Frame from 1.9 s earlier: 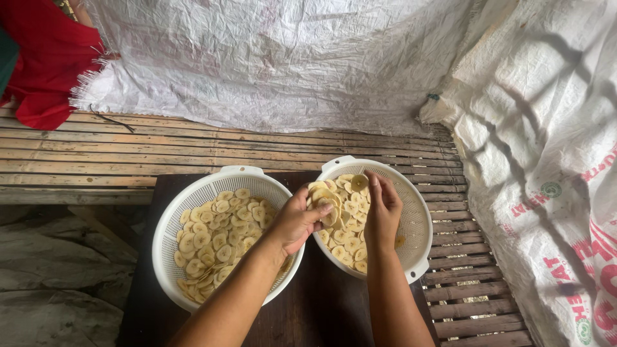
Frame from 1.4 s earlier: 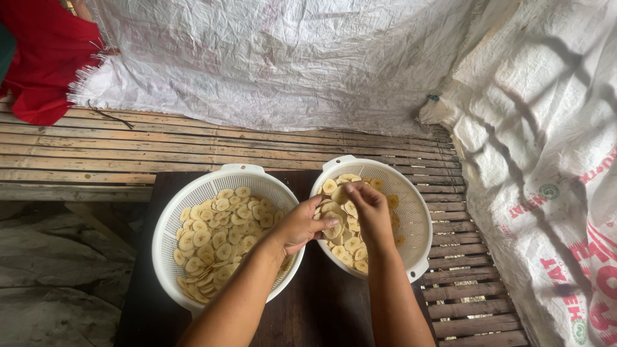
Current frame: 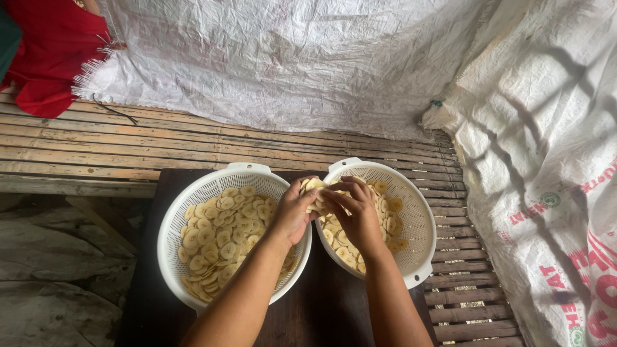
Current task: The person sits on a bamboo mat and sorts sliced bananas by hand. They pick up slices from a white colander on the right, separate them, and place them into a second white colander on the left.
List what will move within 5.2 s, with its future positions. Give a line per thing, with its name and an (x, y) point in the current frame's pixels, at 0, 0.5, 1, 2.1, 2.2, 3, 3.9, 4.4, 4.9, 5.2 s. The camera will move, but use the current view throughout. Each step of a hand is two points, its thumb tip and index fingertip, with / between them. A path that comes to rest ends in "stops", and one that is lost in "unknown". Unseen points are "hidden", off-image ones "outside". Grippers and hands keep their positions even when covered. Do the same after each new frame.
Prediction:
bunch of banana slices: (314, 194) (315, 192) (321, 197) (318, 194) (320, 193) (320, 198) (326, 201) (313, 192) stops
left hand: (315, 189)/(320, 181) (311, 188)/(312, 180) (315, 190)/(317, 183) (316, 190)/(314, 177) (315, 191)/(314, 179) (314, 188)/(323, 182) (311, 188)/(323, 185) (298, 182)/(306, 175) (304, 182)/(317, 179) (303, 181)/(312, 174)
right hand: (327, 205)/(325, 191) (333, 201)/(338, 186) (338, 187)/(339, 184) (332, 206)/(336, 199) (346, 195)/(348, 192) (327, 205)/(328, 189) (346, 187)/(346, 183) (334, 203)/(333, 191) (337, 201)/(334, 183) (367, 190)/(365, 180)

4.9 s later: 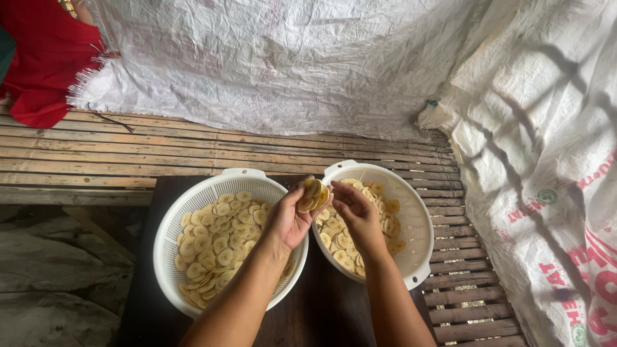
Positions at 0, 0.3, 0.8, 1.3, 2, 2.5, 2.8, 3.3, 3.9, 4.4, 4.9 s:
bunch of banana slices: (313, 195) (313, 193) (315, 195) (318, 197) (328, 204) (319, 198) (319, 199) (319, 202) (318, 201) (309, 194) (312, 190)
left hand: (301, 185)/(315, 181) (300, 184)/(309, 177) (312, 189)/(314, 177) (316, 190)/(318, 180) (329, 213)/(334, 186) (315, 191)/(319, 177) (322, 198)/(323, 179) (324, 199)/(322, 181) (305, 188)/(315, 178) (307, 188)/(305, 172) (317, 199)/(315, 171)
right hand: (334, 203)/(332, 186) (365, 192)/(362, 181) (362, 191)/(360, 183) (332, 204)/(330, 193) (334, 201)/(337, 192) (333, 201)/(337, 188) (353, 192)/(355, 189) (360, 189)/(358, 186) (334, 193)/(333, 187) (326, 208)/(322, 201) (328, 204)/(330, 192)

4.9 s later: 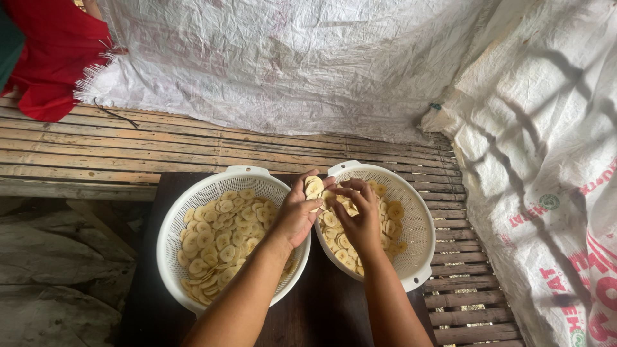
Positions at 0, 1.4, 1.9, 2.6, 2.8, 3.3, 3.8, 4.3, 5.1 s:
bunch of banana slices: (314, 190) (322, 191) (325, 189) (333, 191) (331, 190) hidden hidden hidden hidden
left hand: (319, 199)/(318, 170) (313, 188)/(327, 175) (313, 191)/(324, 175) (325, 193)/(328, 188) (325, 193)/(325, 190) (329, 196)/(331, 190) (267, 207)/(259, 200) (274, 221)/(278, 206) (310, 210)/(312, 200)
right hand: (330, 203)/(333, 191) (342, 196)/(347, 182) (336, 203)/(340, 200) (335, 203)/(343, 185) (332, 204)/(335, 192) (341, 199)/(344, 183) (368, 189)/(368, 181) (364, 189)/(362, 181) (320, 207)/(321, 190)

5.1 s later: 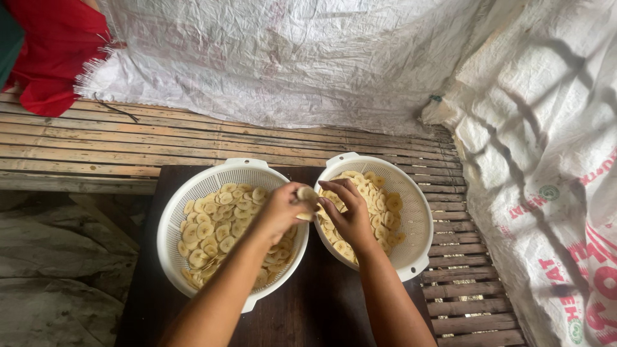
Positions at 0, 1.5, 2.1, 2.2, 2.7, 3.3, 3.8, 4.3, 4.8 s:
bunch of banana slices: (307, 201) (323, 184) (320, 178) (321, 178) (329, 188) (332, 191) (330, 188) hidden hidden
left hand: (310, 204)/(313, 195) (312, 187)/(316, 169) (319, 188)/(316, 166) (320, 186)/(318, 168) (319, 186)/(329, 174) (328, 192)/(328, 183) (325, 191)/(326, 183) (265, 218)/(266, 197) (255, 204)/(258, 193)
right hand: (320, 202)/(321, 184) (325, 203)/(324, 193) (340, 195)/(342, 180) (342, 194)/(343, 181) (332, 197)/(332, 185) (345, 192)/(346, 185) (340, 194)/(338, 182) (366, 184)/(365, 177) (365, 183)/(363, 176)

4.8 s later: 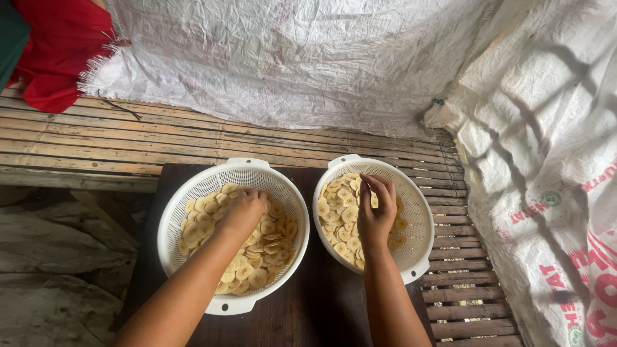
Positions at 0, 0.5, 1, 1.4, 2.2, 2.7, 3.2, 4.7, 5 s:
bunch of banana slices: hidden (249, 179) (315, 182) (324, 182) (320, 183) (338, 196) (340, 197) (326, 194) (325, 195)
left hand: (253, 203)/(256, 193) (248, 178)/(250, 170) (312, 178)/(316, 168) (322, 180)/(326, 173) (321, 182)/(324, 175) (336, 205)/(341, 194) (340, 204)/(345, 198) (317, 185)/(326, 181) (317, 185)/(325, 182)
right hand: (363, 184)/(361, 177) (356, 186)/(353, 179) (338, 195)/(335, 183) (349, 191)/(346, 182) (367, 185)/(366, 178) (338, 197)/(342, 188) (356, 188)/(352, 184) (338, 197)/(338, 184) (336, 196)/(335, 186)

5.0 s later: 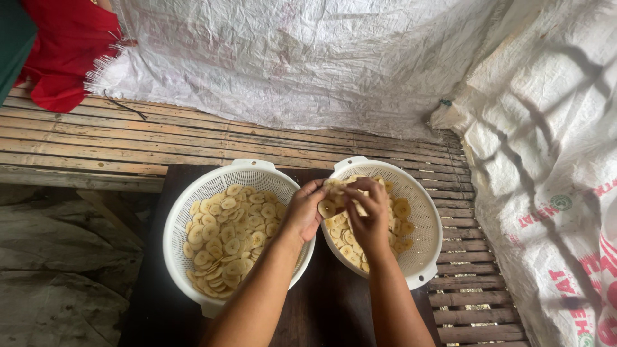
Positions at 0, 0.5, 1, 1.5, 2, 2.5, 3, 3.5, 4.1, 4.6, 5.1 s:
bunch of banana slices: (333, 197) (332, 193) (330, 194) (324, 188) (340, 193) (338, 193) (343, 196) (342, 203) (338, 196) hidden hidden
left hand: (324, 187)/(333, 183) (327, 185)/(330, 179) (327, 184)/(333, 182) (315, 179)/(322, 177) (337, 196)/(341, 182) (332, 195)/(340, 180) (340, 194)/(344, 179) (342, 202)/(343, 177) (341, 194)/(334, 172) (292, 209)/(289, 204) (278, 254)/(292, 234)
right hand: (345, 198)/(343, 188) (345, 197)/(348, 183) (341, 200)/(339, 189) (326, 217)/(327, 199) (349, 196)/(352, 177) (362, 192)/(368, 177) (363, 190)/(362, 179) (376, 185)/(375, 178) (375, 189)/(374, 188) (383, 185)/(382, 179) (374, 187)/(372, 182)

